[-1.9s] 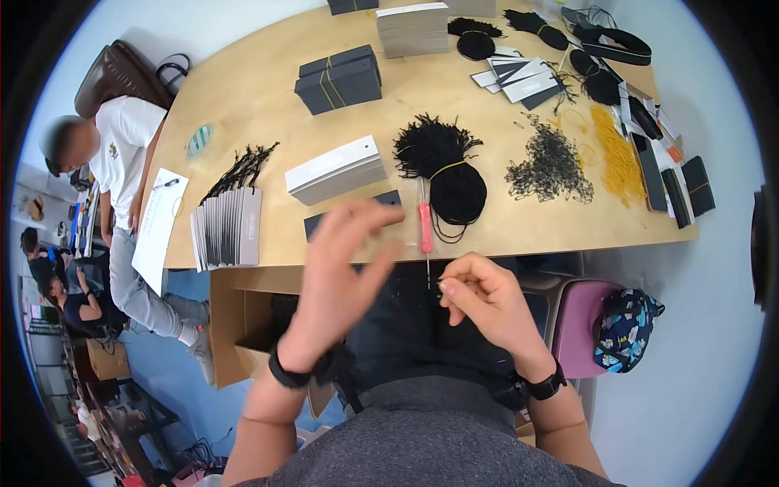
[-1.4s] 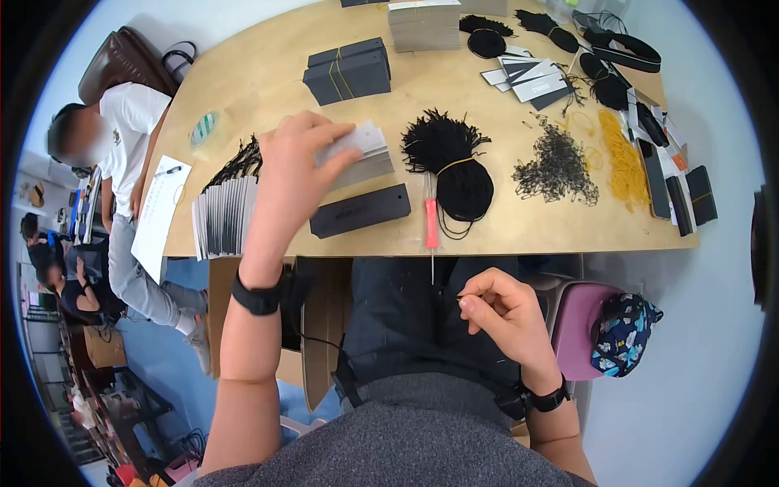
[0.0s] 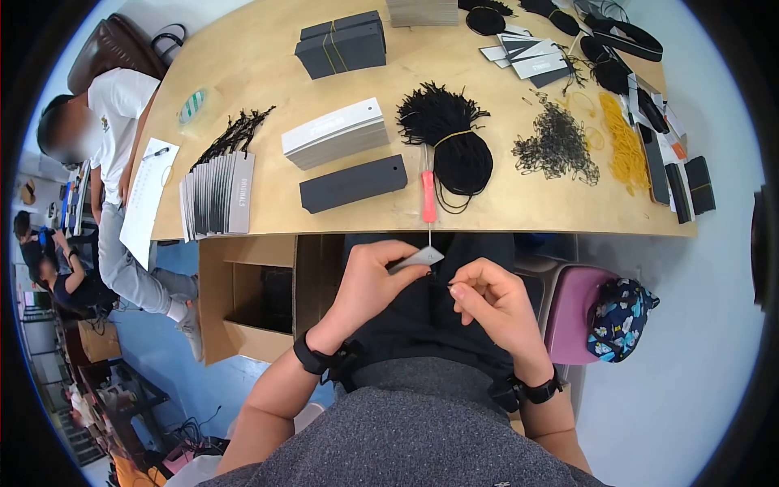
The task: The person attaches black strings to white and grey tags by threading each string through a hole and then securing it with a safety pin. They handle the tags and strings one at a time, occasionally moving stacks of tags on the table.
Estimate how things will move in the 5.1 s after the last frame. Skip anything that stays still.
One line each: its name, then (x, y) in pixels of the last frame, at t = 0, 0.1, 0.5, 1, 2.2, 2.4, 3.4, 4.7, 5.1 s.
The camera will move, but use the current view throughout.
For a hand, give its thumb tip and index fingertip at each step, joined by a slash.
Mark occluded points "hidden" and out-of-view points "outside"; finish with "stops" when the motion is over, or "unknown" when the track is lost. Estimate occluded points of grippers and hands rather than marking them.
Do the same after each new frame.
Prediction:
white paper tag: (416, 258) (417, 253) (420, 253) (415, 258) (392, 282) (390, 276) (396, 298) (242, 196) (242, 196)
black string loop: (442, 281) (437, 276) (437, 262) (435, 262) (437, 297) (420, 292) (456, 280) (246, 130) (246, 130)
black string loop: hidden hidden hidden hidden hidden hidden hidden (446, 205) (449, 227)
left hand: (420, 272)/(422, 253) (422, 267)/(424, 254) (421, 259)/(425, 247) (420, 263)/(424, 252) (398, 294)/(409, 278) (394, 285)/(407, 270) (399, 301)/(416, 273) (323, 240)/(335, 230) (426, 241)/(453, 248)
right hand: (454, 289)/(452, 286) (443, 286)/(443, 284) (446, 263)/(450, 267) (441, 270)/(446, 271) (449, 281)/(454, 320) (423, 301)/(423, 293) (497, 258)/(501, 256) (464, 219)/(467, 211) (443, 261)/(450, 257)

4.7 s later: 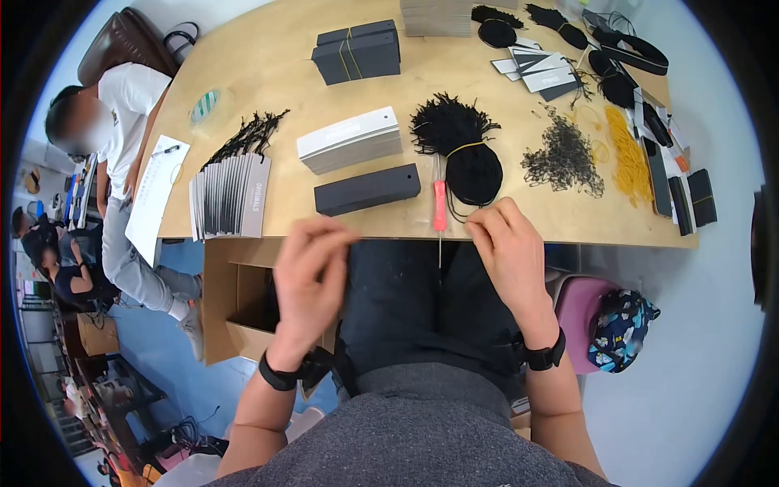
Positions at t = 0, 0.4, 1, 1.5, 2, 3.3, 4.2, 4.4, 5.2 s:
black string loop: (458, 214) (461, 236) (444, 269) (447, 269) (446, 273) (444, 261) (448, 262) (448, 263) (448, 273)
small black safety pin: hidden hidden hidden hidden hidden (492, 229) (452, 254) (451, 254) hidden
left hand: (338, 244)/(350, 235) (438, 248)/(463, 256) (437, 253)/(456, 259) (438, 270)/(456, 274) (443, 277)/(446, 274) (440, 255)/(447, 255) (441, 259)/(446, 257) (440, 261)/(446, 259) (433, 267)/(440, 261)
right hand: (474, 228)/(477, 221) (454, 268)/(462, 264) (450, 296)/(458, 278) (459, 277)/(461, 268) (453, 281)/(460, 268) (494, 230)/(489, 240) (461, 258)/(466, 236) (461, 263)/(466, 251) (480, 256)/(489, 254)

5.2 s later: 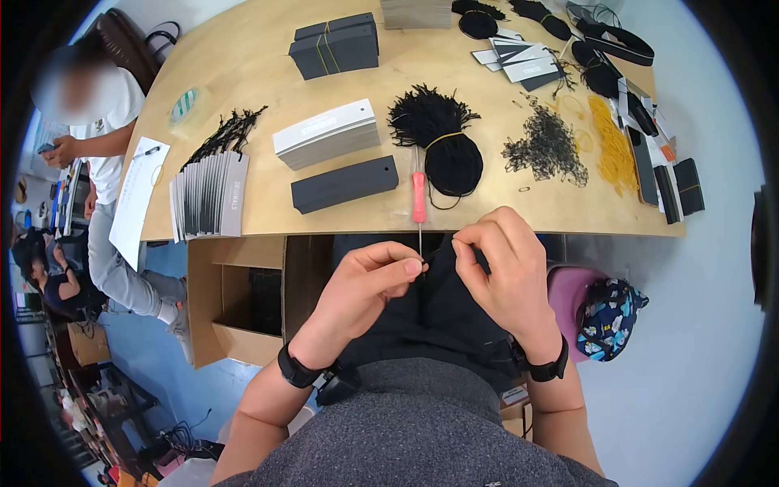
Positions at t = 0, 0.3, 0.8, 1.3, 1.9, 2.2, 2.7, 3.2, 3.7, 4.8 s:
left hand: (413, 260)/(420, 253) (425, 259)/(429, 241) (425, 266)/(428, 258) (420, 268)/(433, 270) (419, 270)/(423, 268) (416, 262)/(417, 257) (418, 259)/(422, 254) (420, 261)/(431, 251) (400, 269)/(412, 255) (335, 120)/(330, 99)
right hand: (461, 248)/(469, 245) (443, 264)/(452, 262) (457, 258)/(455, 245) (441, 281)/(440, 262) (435, 277)/(440, 264) (437, 262)/(442, 251) (435, 259)/(445, 254) (446, 262)/(457, 252) (481, 261)/(493, 252) unknown

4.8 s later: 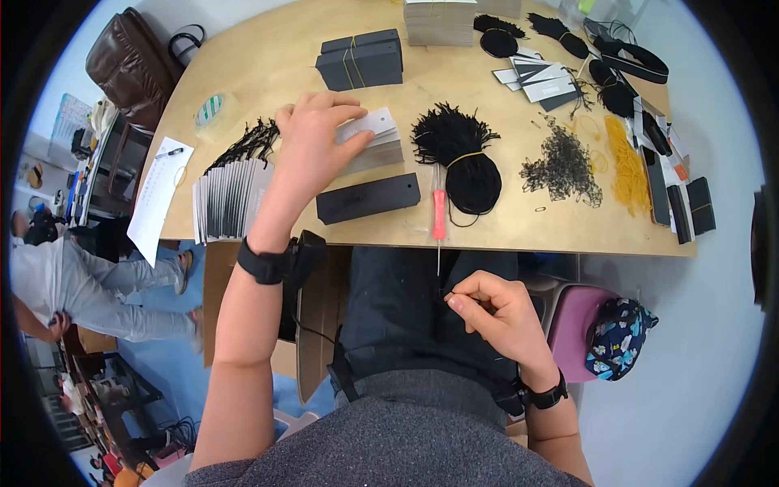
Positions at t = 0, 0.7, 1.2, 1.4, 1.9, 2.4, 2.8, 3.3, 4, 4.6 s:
white paper tag: (357, 129) (381, 187) (411, 274) (421, 277) (422, 276) (428, 265) (416, 299) (410, 300) (411, 289) (408, 318)
dark grey paper tag: (368, 196) (368, 196) (403, 241) (414, 256) (438, 287) hidden hidden hidden hidden hidden
black string loop: hidden (441, 303) (448, 308) (444, 308) (441, 293) (437, 271) (434, 303) (435, 297) (422, 299) (480, 305)
left hand: (361, 135)/(357, 115) (383, 193)/(384, 173) (418, 285)/(420, 259) (423, 289)/(424, 273) (429, 290)/(438, 275) (428, 278)/(433, 268) (422, 307)/(428, 297) (413, 307)/(422, 294) (415, 293)/(425, 279) (409, 324)/(427, 303)

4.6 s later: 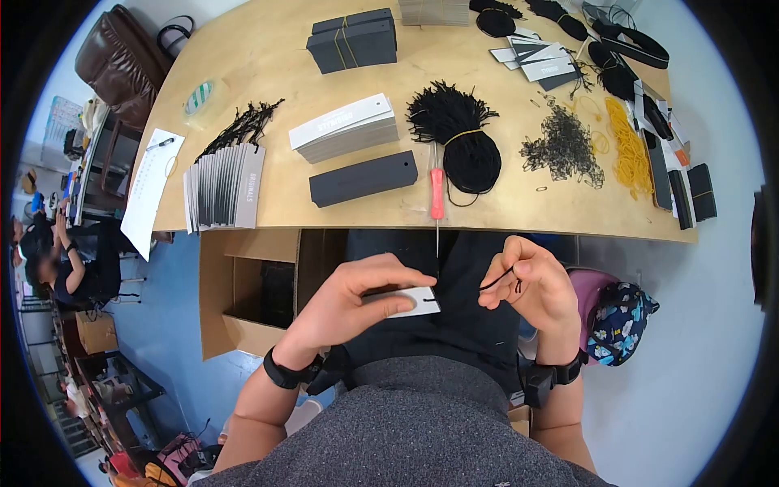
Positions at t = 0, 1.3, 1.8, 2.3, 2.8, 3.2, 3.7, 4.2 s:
white paper tag: (407, 302) (253, 185) stops
black string loop: (484, 287) (261, 119) (261, 119) hidden hidden hidden hidden hidden
black string loop: hidden (457, 198) (447, 247) (437, 238) (432, 238) (421, 234) (445, 253) (449, 261)
left hand: (408, 309)/(427, 286) (359, 239)/(375, 217) (442, 216)/(467, 224) (430, 233)/(450, 241) (425, 239)/(446, 242) (411, 233)/(440, 237) (442, 258)/(451, 260) (440, 269)/(444, 271)
right hand: (517, 263)/(511, 273) (478, 207)/(480, 198) (435, 309)/(442, 299) (473, 257)/(476, 239) (472, 249)/(470, 242) (457, 245)/(442, 242) (455, 258)/(459, 248) (458, 268)/(463, 252)

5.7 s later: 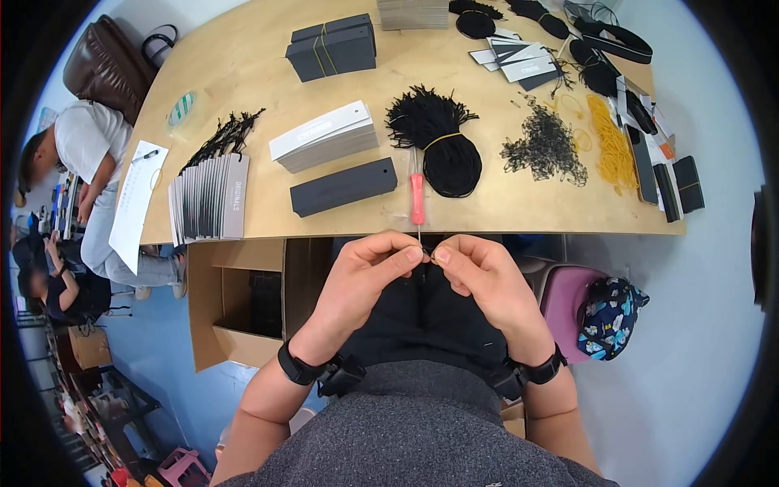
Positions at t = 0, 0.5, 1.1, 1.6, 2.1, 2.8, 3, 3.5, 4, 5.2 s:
black string loop: (426, 257) (428, 254) (427, 253) (424, 252) (424, 250) (422, 252) (421, 251) (424, 250) (426, 260) (431, 274)
left hand: (414, 252)/(422, 252) (417, 255)/(423, 251) (416, 255)/(425, 248) (415, 253)/(426, 246) (413, 254)/(424, 244) (409, 252)/(417, 247) (410, 253)/(418, 246) (413, 256)/(423, 246) (411, 258)/(422, 250) (424, 278)/(429, 274)
right hand: (437, 247)/(433, 267) (441, 248)/(431, 263) (442, 247)/(428, 262) (439, 250)/(425, 266) (439, 249)/(425, 265) (438, 248)/(424, 264) (435, 250)/(424, 268) (437, 260)/(446, 246) (443, 260)/(451, 256) (439, 277)/(445, 266)

